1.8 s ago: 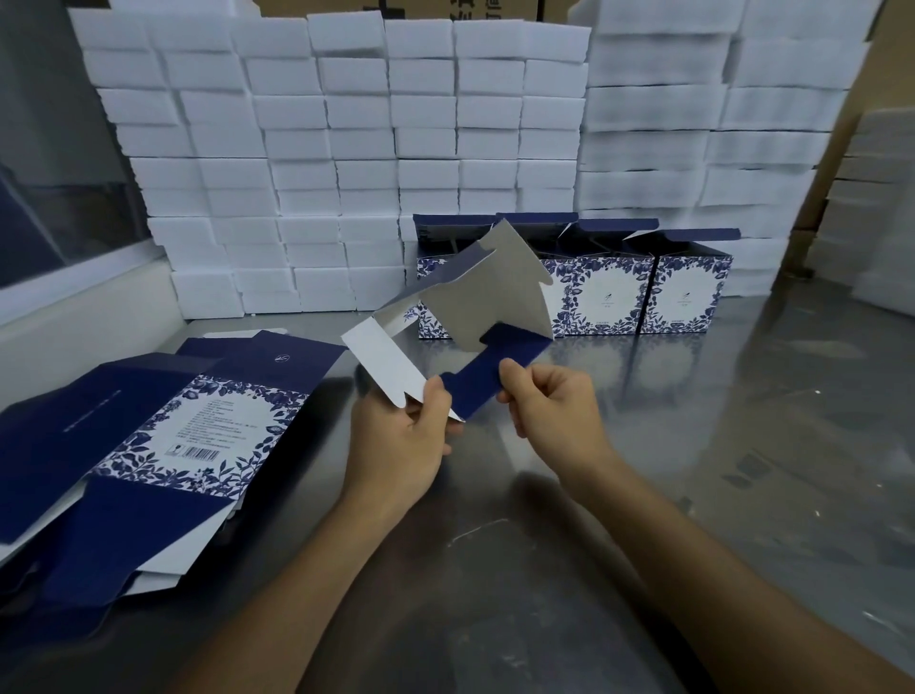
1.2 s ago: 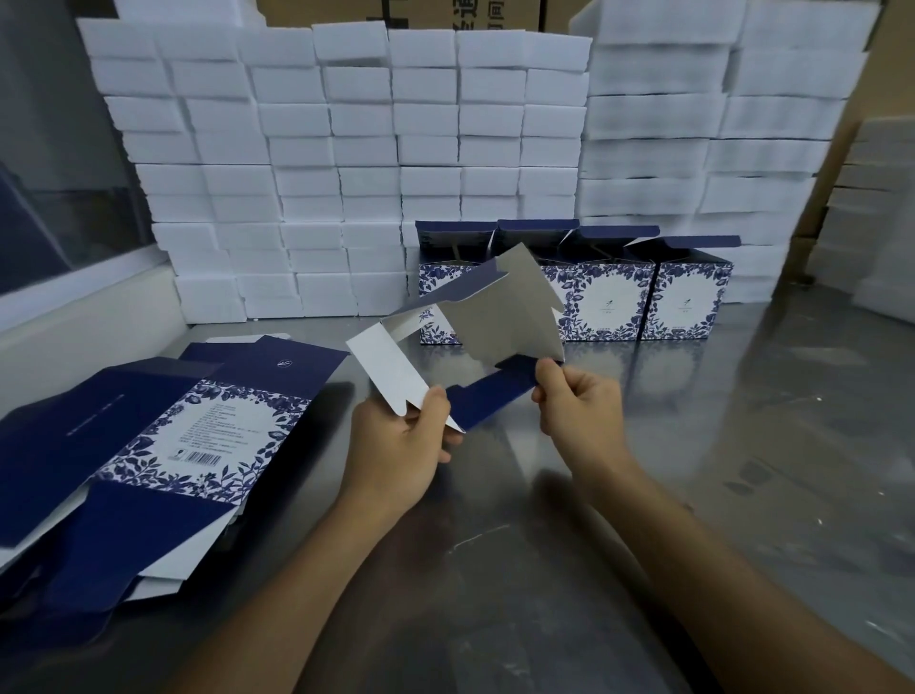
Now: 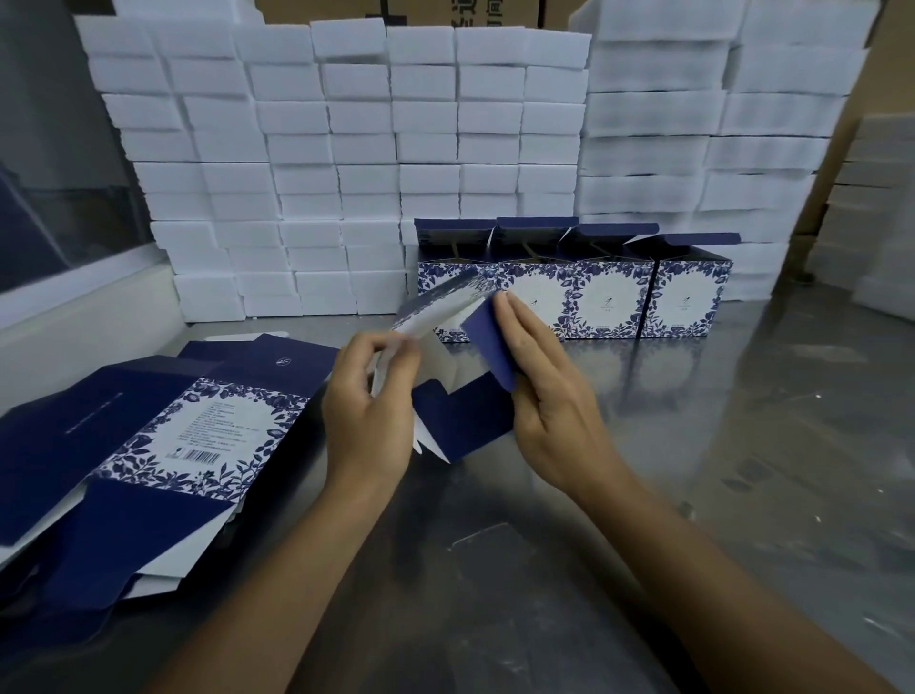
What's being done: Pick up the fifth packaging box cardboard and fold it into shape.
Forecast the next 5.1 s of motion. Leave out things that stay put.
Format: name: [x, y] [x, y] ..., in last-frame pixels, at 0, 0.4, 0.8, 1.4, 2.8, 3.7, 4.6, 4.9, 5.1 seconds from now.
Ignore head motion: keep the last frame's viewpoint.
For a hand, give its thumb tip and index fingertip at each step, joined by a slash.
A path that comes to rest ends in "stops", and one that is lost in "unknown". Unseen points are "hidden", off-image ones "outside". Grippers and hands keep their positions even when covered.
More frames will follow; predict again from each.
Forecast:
navy floral packaging box: [455, 366] [470, 374] [472, 375] [453, 372] [476, 376] [464, 396] [486, 383] [493, 372] [492, 368]
left hand: [413, 344]/[417, 356] [430, 346]/[423, 383] [436, 356]/[433, 391] [388, 342]/[385, 393] [435, 356]/[440, 352] [450, 361]/[395, 354] [432, 364]/[399, 411] [441, 376]/[408, 417] [433, 377]/[402, 419]
right hand: [516, 368]/[504, 294] [505, 351]/[522, 328] [536, 341]/[538, 352] [525, 353]/[526, 314] [519, 341]/[505, 315] [520, 315]/[499, 353] [566, 304]/[549, 358] [585, 300]/[563, 351] [599, 300]/[568, 341]

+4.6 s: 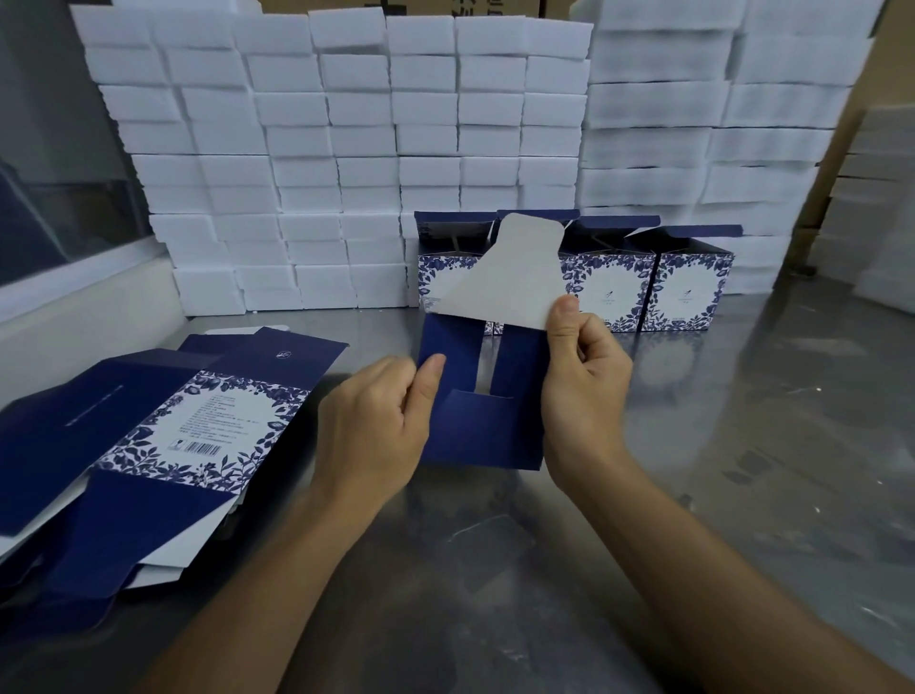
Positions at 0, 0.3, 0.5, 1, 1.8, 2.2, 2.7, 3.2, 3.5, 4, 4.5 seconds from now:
navy floral packaging box: [486, 375] [493, 364] [492, 360] [488, 361] [475, 368] [472, 373] [464, 372] [459, 372] [460, 372] [456, 368] [452, 375]
left hand: [432, 355]/[399, 403] [440, 368]/[408, 408] [432, 369]/[402, 411] [431, 367]/[407, 385] [415, 333]/[408, 295] [429, 358]/[438, 344] [425, 360]/[434, 350] [414, 357]/[422, 346] [414, 357]/[422, 347] [448, 420]/[400, 343] [437, 401]/[387, 372]
right hand: [566, 296]/[549, 350] [585, 291]/[563, 343] [599, 291]/[568, 333] [582, 293]/[546, 315] [518, 334]/[508, 318] [464, 363]/[468, 343] [476, 363]/[474, 351] [491, 359]/[487, 346] [492, 357]/[485, 343] [477, 411]/[514, 321] [468, 401]/[507, 350]

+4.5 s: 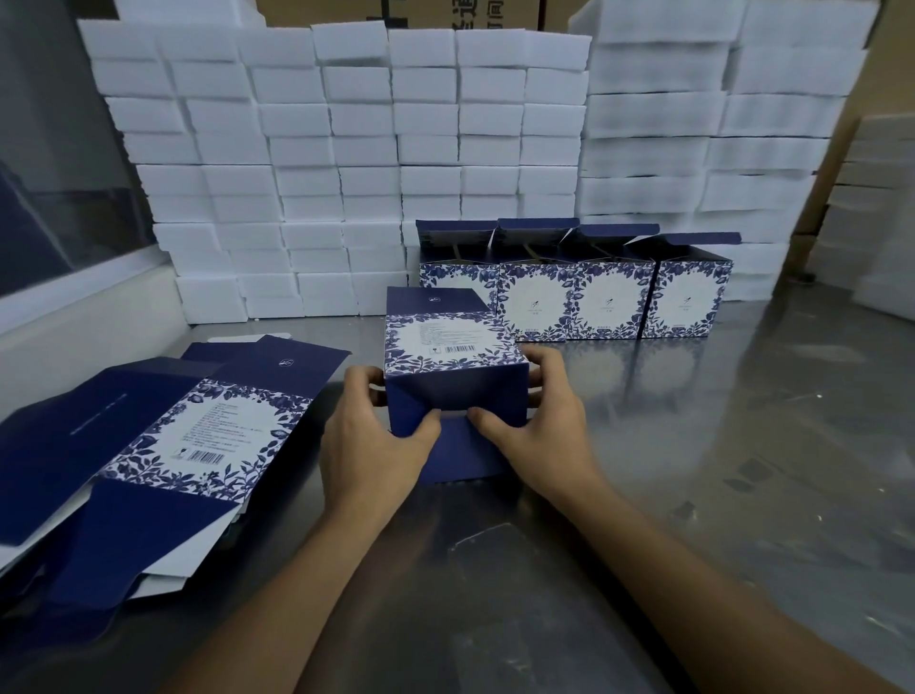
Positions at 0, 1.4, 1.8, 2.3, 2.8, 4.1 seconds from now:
navy floral packaging box: [455, 384] [459, 341] [463, 357] [444, 341] [429, 359] [463, 366]
left hand: [439, 409]/[390, 380] [415, 357]/[402, 333] [434, 373]/[401, 350] [465, 422]/[375, 309] [455, 428]/[390, 316] [477, 443]/[404, 314]
right hand: [470, 409]/[509, 358] [534, 335]/[500, 333] [524, 350]/[498, 343] [512, 346]/[496, 385] [481, 387]/[497, 439] [543, 361]/[533, 407]

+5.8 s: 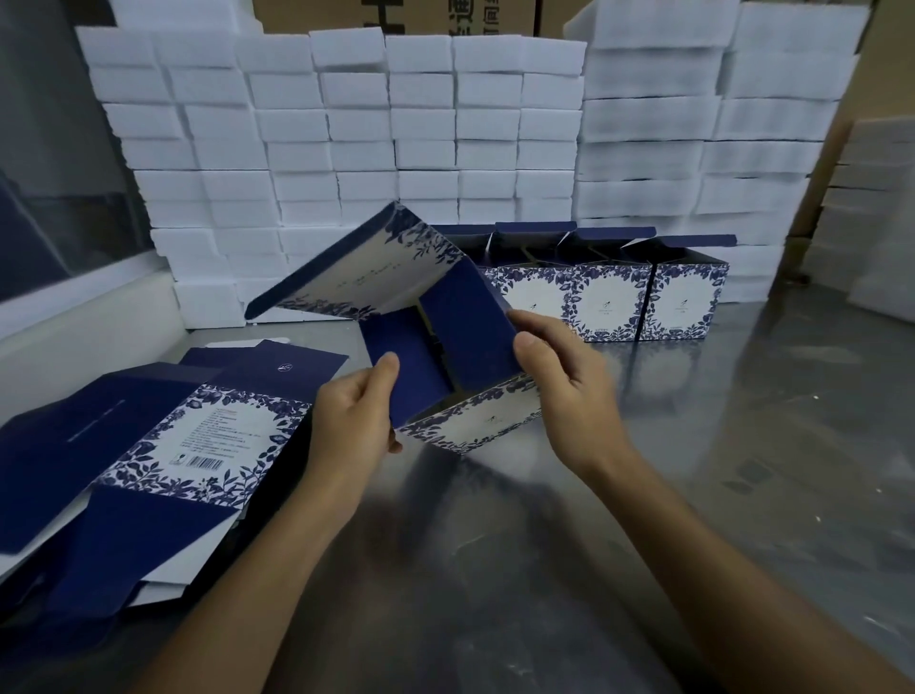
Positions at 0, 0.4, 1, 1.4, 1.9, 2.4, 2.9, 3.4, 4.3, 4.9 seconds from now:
navy floral packaging box: [452, 358] [462, 365] [462, 373] [436, 418] [451, 385] [449, 368] [459, 356] [456, 373] [467, 390] [465, 393]
left hand: [387, 352]/[381, 414] [403, 376]/[394, 411] [381, 393]/[373, 426] [349, 361]/[389, 372] [346, 321]/[397, 346] [391, 340]/[418, 341] [407, 352]/[429, 368] [419, 348]/[433, 378] [430, 343]/[437, 383] [419, 339]/[424, 383]
right hand: [518, 336]/[504, 315] [481, 366]/[523, 313] [500, 368]/[522, 308] [498, 327]/[507, 341] [503, 337]/[474, 358] [522, 327]/[512, 365] [532, 320]/[495, 335] [488, 348]/[493, 330] [469, 364]/[467, 351] [493, 359]/[492, 349]

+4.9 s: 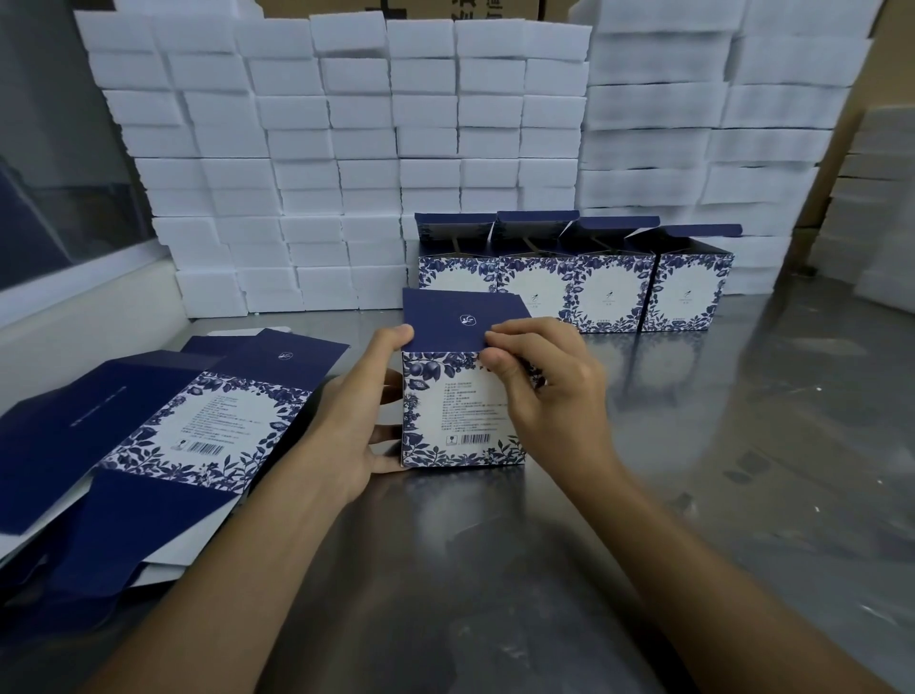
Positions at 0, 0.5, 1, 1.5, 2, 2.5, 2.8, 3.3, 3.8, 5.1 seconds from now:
navy floral packaging box: [463, 381] [464, 378] [458, 395] [441, 385] [455, 383] [478, 382] [473, 383] [471, 383] [469, 379] [466, 216]
left hand: [417, 326]/[423, 372] [415, 327]/[427, 364] [379, 322]/[399, 341] [428, 345]/[415, 340] [406, 345]/[410, 333] [446, 361]/[450, 333] [440, 358]/[444, 342] [435, 353]/[444, 345] [422, 351]/[432, 340] [441, 279]/[410, 196]
right hand: [491, 347]/[491, 337] [534, 328]/[515, 316] [487, 367]/[543, 271] [530, 323]/[501, 334] [463, 357]/[505, 284] [478, 354]/[500, 329] [466, 356]/[465, 344] [487, 351]/[490, 339] [506, 346]/[511, 340] [483, 243]/[538, 173]

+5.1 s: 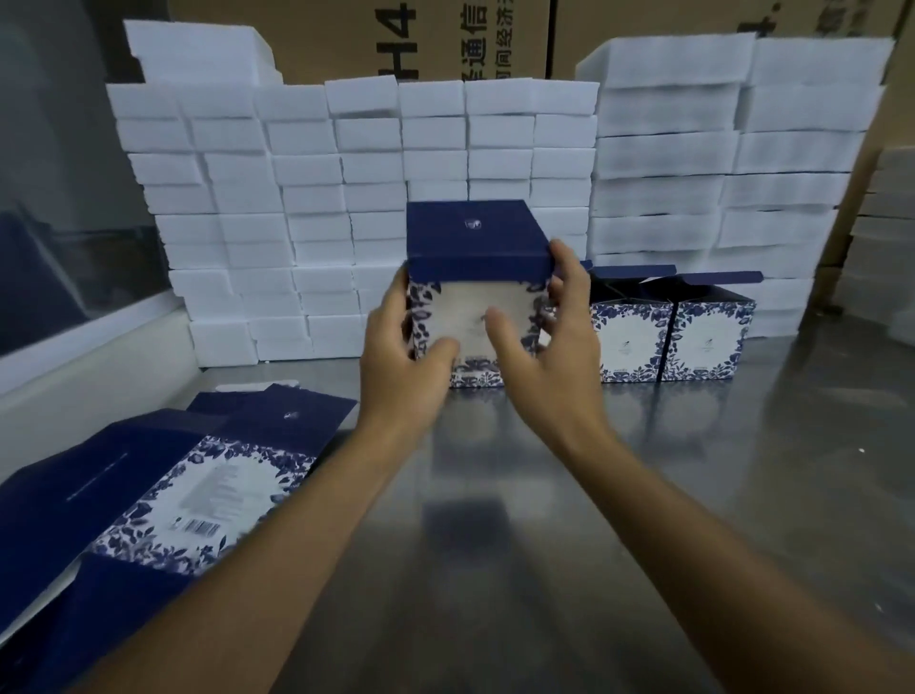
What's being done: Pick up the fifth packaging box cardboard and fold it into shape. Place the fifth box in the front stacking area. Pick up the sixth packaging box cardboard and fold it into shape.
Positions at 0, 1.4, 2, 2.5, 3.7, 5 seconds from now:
navy floral packaging box: [476, 286] [460, 248] stops
navy floral box cardboard: [172, 508] [172, 508] [172, 508] [163, 489] [423, 454] [494, 411]
left hand: [450, 343]/[419, 260] [439, 323]/[421, 284] [452, 491]/[444, 501] [335, 486]/[292, 449] [503, 539]/[509, 481] [432, 499]/[459, 494]
right hand: [494, 309]/[550, 238] [486, 261]/[520, 196] [523, 453]/[521, 443] [543, 467]/[534, 472] [527, 445]/[499, 462] [570, 398]/[586, 360]

